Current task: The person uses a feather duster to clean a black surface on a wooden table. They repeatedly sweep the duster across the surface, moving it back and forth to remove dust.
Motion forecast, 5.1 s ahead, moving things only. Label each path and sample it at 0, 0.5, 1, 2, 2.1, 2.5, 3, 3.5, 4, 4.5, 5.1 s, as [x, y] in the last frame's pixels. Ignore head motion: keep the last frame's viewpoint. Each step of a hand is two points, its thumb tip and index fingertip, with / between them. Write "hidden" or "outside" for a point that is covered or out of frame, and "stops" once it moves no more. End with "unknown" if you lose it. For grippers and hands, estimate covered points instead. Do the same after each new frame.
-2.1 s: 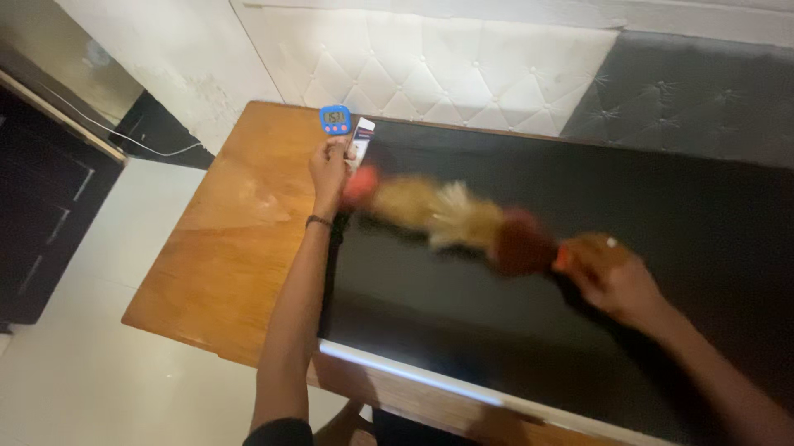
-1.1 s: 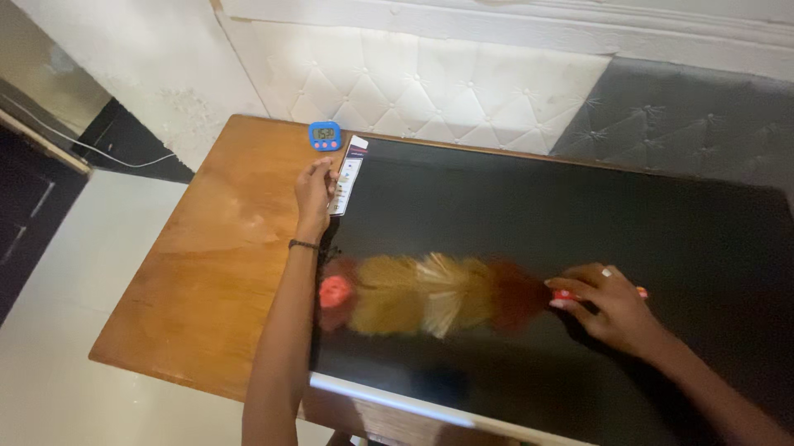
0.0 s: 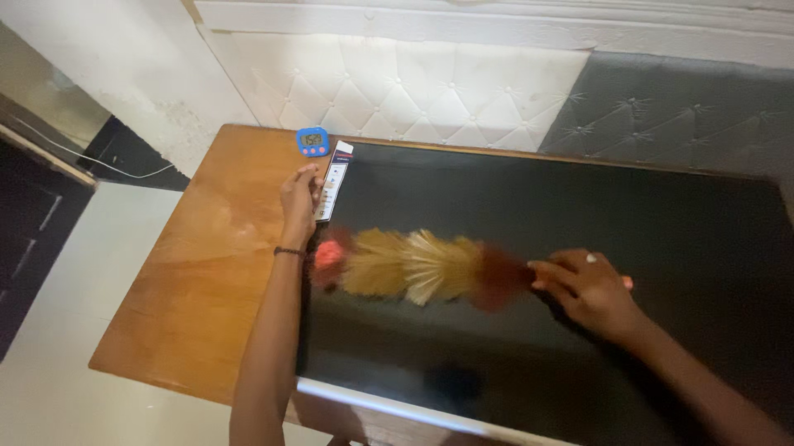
feather duster: [428, 266] [424, 265] [420, 269] [419, 265] [419, 268] [415, 265] [415, 264] [423, 258] [639, 241] [673, 244] [581, 203]
left hand: [313, 169]/[317, 170] [313, 170]/[319, 170] [311, 171]/[318, 171] [313, 168]/[319, 170] [312, 169]/[318, 169] [320, 167]/[325, 169] [320, 166]/[325, 170] [324, 169]/[327, 174] [352, 172]/[346, 172] [409, 170]/[404, 168] [384, 154]/[388, 160]
right hand: [541, 289]/[533, 265] [542, 296]/[534, 272] [530, 298]/[525, 273] [525, 294]/[521, 269] [528, 298]/[523, 273] [525, 295]/[521, 270] [519, 292]/[515, 267] [529, 290]/[525, 265] [759, 338]/[765, 317] [768, 352]/[784, 333] [665, 291]/[664, 272]

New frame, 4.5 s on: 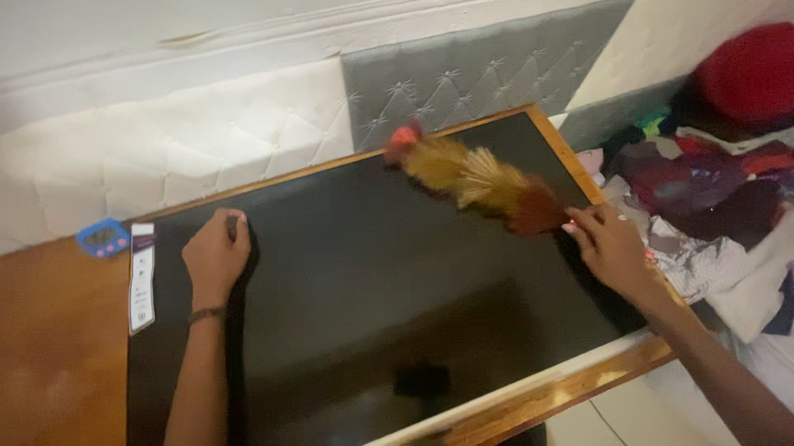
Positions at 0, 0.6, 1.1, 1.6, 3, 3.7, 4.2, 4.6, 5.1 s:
feather duster: [481, 181] [406, 179] [467, 157] [302, 290] [331, 228] [442, 235] [338, 238] [487, 285] [433, 208]
left hand: [243, 217]/[238, 216] [204, 213]/[214, 216] [205, 210]/[213, 213] [214, 215]/[223, 214] [321, 303]/[312, 284] [356, 266]/[347, 233] [260, 289]/[249, 274] [395, 273]/[394, 255] [355, 222]/[351, 207]
right hand: [565, 228]/[567, 210] [492, 219]/[485, 205] [543, 220]/[541, 202] [406, 273]/[393, 255] [419, 222]/[415, 224] [527, 164]/[533, 154] [528, 162]/[536, 153] [554, 147]/[542, 149] [558, 146]/[545, 148]

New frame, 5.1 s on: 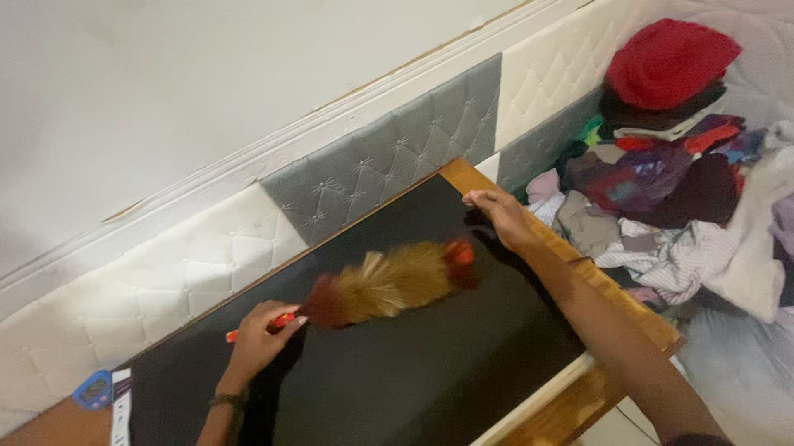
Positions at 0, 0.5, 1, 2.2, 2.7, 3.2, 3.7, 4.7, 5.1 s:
feather duster: [378, 285] [465, 334] [437, 356] [430, 291] [306, 293] [195, 398] [380, 271] [323, 253] [340, 264]
black flat-screen TV: [341, 353] [341, 353] [341, 353] [341, 353] [341, 353] [341, 353] [341, 353] [322, 369] [318, 363]
left hand: [305, 323]/[300, 308] [374, 339]/[369, 330] [347, 353]/[343, 342] [356, 324]/[346, 320] [281, 364]/[270, 370] [291, 389]/[299, 401] [172, 369]/[153, 356] [118, 390]/[141, 372] [126, 381]/[143, 368]
right hand: [476, 194]/[468, 198] [481, 193]/[473, 197] [481, 195]/[472, 199] [501, 213]/[488, 216] [478, 224]/[472, 226] [299, 410]/[287, 383] [464, 242]/[457, 231] [412, 266]/[402, 257] [427, 252]/[413, 247]

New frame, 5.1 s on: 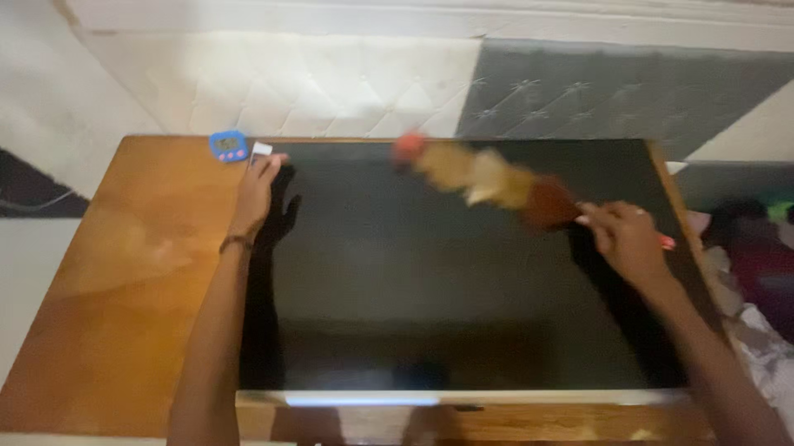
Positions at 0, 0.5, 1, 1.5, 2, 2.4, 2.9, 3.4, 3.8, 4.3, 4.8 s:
feather duster: [493, 181] [527, 259] [521, 282] [469, 254] [500, 199] [377, 332] [365, 344] [359, 259] [421, 156] [521, 210] [485, 278]
black flat-screen TV: [457, 254] [457, 254] [457, 254] [457, 254] [457, 254] [457, 254] [457, 254] [445, 275] [459, 264] [473, 256] [473, 256]
left hand: [271, 160]/[281, 159] [342, 157]/[327, 144] [362, 170]/[345, 148] [359, 166]/[340, 143] [339, 150]/[339, 148] [268, 178]/[266, 162] [251, 188]/[253, 184] [241, 187]/[242, 178] [247, 188]/[244, 181] [266, 183]/[266, 169] [388, 152]/[379, 134]
right hand: [590, 225]/[579, 211] [658, 309]/[643, 288] [652, 344]/[640, 318] [575, 332]/[569, 306] [591, 286]/[585, 262] [491, 291]/[478, 284] [478, 293]/[457, 288] [473, 260]/[453, 247] [512, 197]/[499, 180] [633, 262]/[619, 242] [609, 339]/[596, 314]

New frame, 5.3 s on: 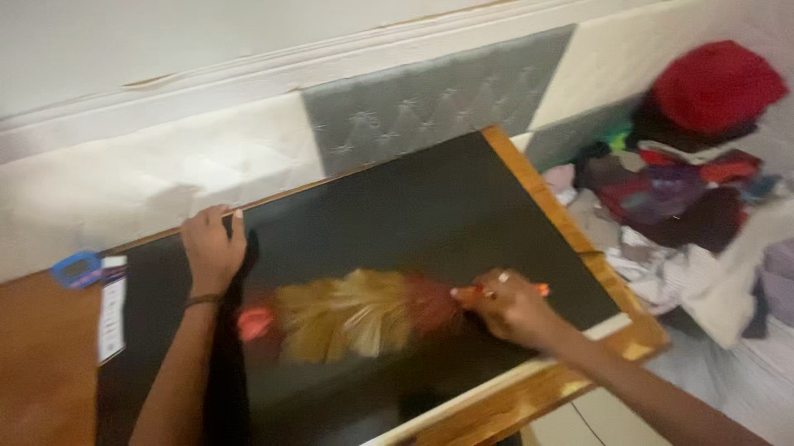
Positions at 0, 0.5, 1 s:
feather duster: [362, 313] [411, 174] [412, 142]
black flat-screen TV: [347, 300] [341, 285] [339, 290]
left hand: [237, 215]/[226, 208] [128, 268]/[86, 268] [132, 266]/[116, 280]
right hand: [477, 307]/[460, 293] [481, 182]/[502, 164] [462, 163]/[503, 157]

